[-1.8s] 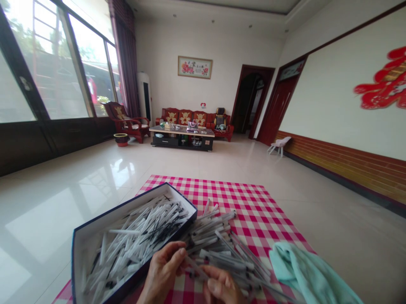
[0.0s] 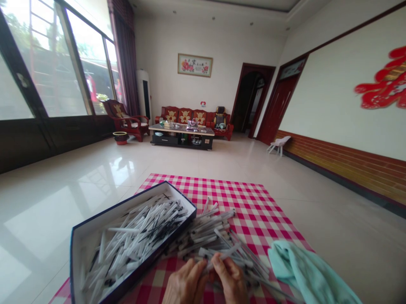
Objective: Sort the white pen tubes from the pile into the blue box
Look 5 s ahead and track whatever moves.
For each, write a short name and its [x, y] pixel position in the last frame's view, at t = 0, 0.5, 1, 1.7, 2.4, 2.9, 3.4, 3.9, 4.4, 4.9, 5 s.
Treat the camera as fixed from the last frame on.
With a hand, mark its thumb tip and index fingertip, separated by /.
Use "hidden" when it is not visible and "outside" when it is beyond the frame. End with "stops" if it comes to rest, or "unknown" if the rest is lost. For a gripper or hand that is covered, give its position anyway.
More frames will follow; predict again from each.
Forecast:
translucent white pen tube: [223, 258] [245, 251] [220, 259] hidden hidden hidden hidden hidden hidden hidden hidden
translucent white pen tube: hidden hidden hidden hidden hidden [220, 293] [213, 255] [232, 260] [226, 258] stops
left hand: [207, 275]/[210, 272] [199, 264]/[198, 290] [208, 272]/[207, 289] [127, 229]/[124, 226] outside [203, 293]/[210, 298] [201, 275]/[202, 279] [195, 261]/[194, 250] [200, 267]/[205, 266] [199, 266]/[200, 279] [197, 263]/[197, 280]
right hand: [216, 257]/[212, 269] [237, 248]/[231, 257] [210, 265]/[207, 274] [222, 258]/[215, 255] [233, 251]/[228, 249] [233, 251]/[228, 247] [221, 258]/[222, 239] [222, 256]/[216, 250] [213, 262]/[209, 258] [209, 264]/[206, 261] [209, 264]/[207, 260]

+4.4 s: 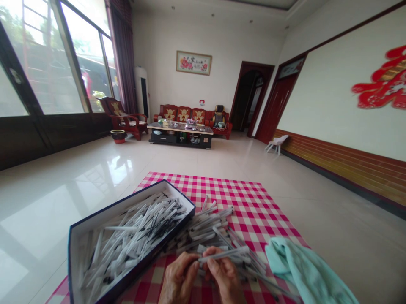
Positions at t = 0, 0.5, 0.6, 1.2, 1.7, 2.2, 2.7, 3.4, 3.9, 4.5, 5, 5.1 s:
left hand: [199, 263]/[204, 263] [197, 262]/[198, 275] [195, 260]/[196, 276] [195, 259]/[193, 278] [196, 259]/[194, 276] [196, 259]/[195, 272] [196, 261]/[194, 277] [194, 258]/[194, 273] [195, 258]/[195, 264] [161, 235]/[163, 225] [199, 264]/[200, 268] [198, 263]/[200, 269]

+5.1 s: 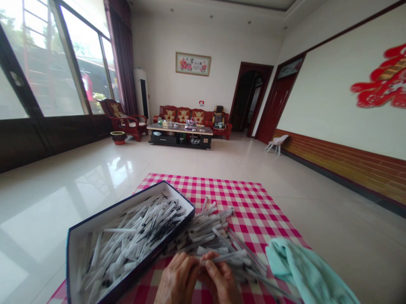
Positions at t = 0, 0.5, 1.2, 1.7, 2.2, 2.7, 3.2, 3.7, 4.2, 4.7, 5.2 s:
translucent white pen tube: [223, 258] [230, 257] [198, 256] [204, 254] [216, 257] [216, 258] [217, 259] [224, 253] [200, 248] hidden hidden
left hand: [197, 265]/[199, 271] [160, 242]/[161, 248] [165, 241]/[172, 231] [192, 264]/[195, 264] [203, 274]/[205, 265] [205, 269]/[204, 299] [204, 276]/[203, 287] [205, 262]/[205, 285] [191, 258]/[192, 259] [146, 230]/[144, 221] [180, 283]/[184, 282]
right hand: [209, 262]/[208, 257] [217, 257]/[216, 250] [203, 272]/[190, 278] [215, 263]/[206, 254] [213, 259]/[206, 254] [213, 258]/[209, 256] [216, 256]/[210, 258] [227, 250]/[223, 247] [218, 262]/[207, 252] [222, 254]/[218, 251] [220, 252]/[216, 252]

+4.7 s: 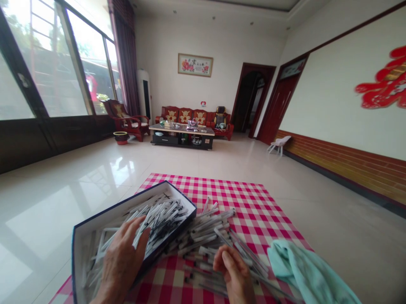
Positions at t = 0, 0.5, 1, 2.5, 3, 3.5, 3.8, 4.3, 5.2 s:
translucent white pen tube: hidden [202, 272] [205, 249] [224, 258] [223, 259] [224, 259] [223, 260] [223, 259] [225, 262]
left hand: [148, 229]/[147, 220] [181, 282]/[186, 282] [181, 257]/[183, 265] [199, 267]/[200, 273] [199, 266]/[200, 273] [197, 265]/[200, 272] [197, 265]/[199, 274] [196, 260]/[198, 266] [196, 259]/[194, 278]
right hand: [223, 254]/[219, 251] [221, 252]/[218, 252] [225, 261]/[219, 276] [210, 261]/[208, 259] stops

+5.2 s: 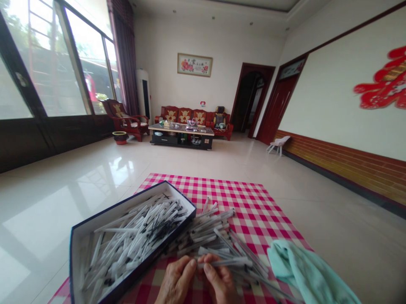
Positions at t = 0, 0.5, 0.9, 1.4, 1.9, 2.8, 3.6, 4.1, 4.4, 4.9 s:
translucent white pen tube: [225, 263] [225, 261] [222, 262] [210, 268] [224, 264] [231, 258] [205, 259] [211, 258] [215, 257] [220, 259]
left hand: [196, 259]/[193, 279] [188, 254]/[188, 252] [136, 228]/[135, 218] [190, 258]/[193, 260] [198, 268]/[199, 276] [147, 229]/[146, 230] [165, 239]/[168, 229] [193, 264]/[200, 261] [201, 273]/[204, 275] [203, 269]/[203, 266]
right hand: [208, 265]/[207, 261] [210, 262]/[209, 258] [210, 265]/[208, 260] [203, 276]/[197, 279] [210, 266]/[208, 263] [222, 257]/[222, 248] [205, 280]/[197, 288] unknown

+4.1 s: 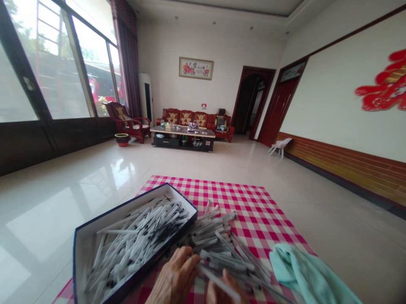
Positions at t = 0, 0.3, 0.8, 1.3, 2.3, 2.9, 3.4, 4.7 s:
translucent white pen tube: [213, 261] [217, 260] [222, 262] [222, 262] [224, 260] [224, 258] hidden hidden
left hand: [195, 268]/[202, 265] [203, 276]/[206, 278] [204, 273]/[204, 270] [208, 281]/[207, 302] [206, 276]/[204, 291] [210, 270]/[211, 292] [147, 233]/[147, 228] [202, 282]/[203, 284]

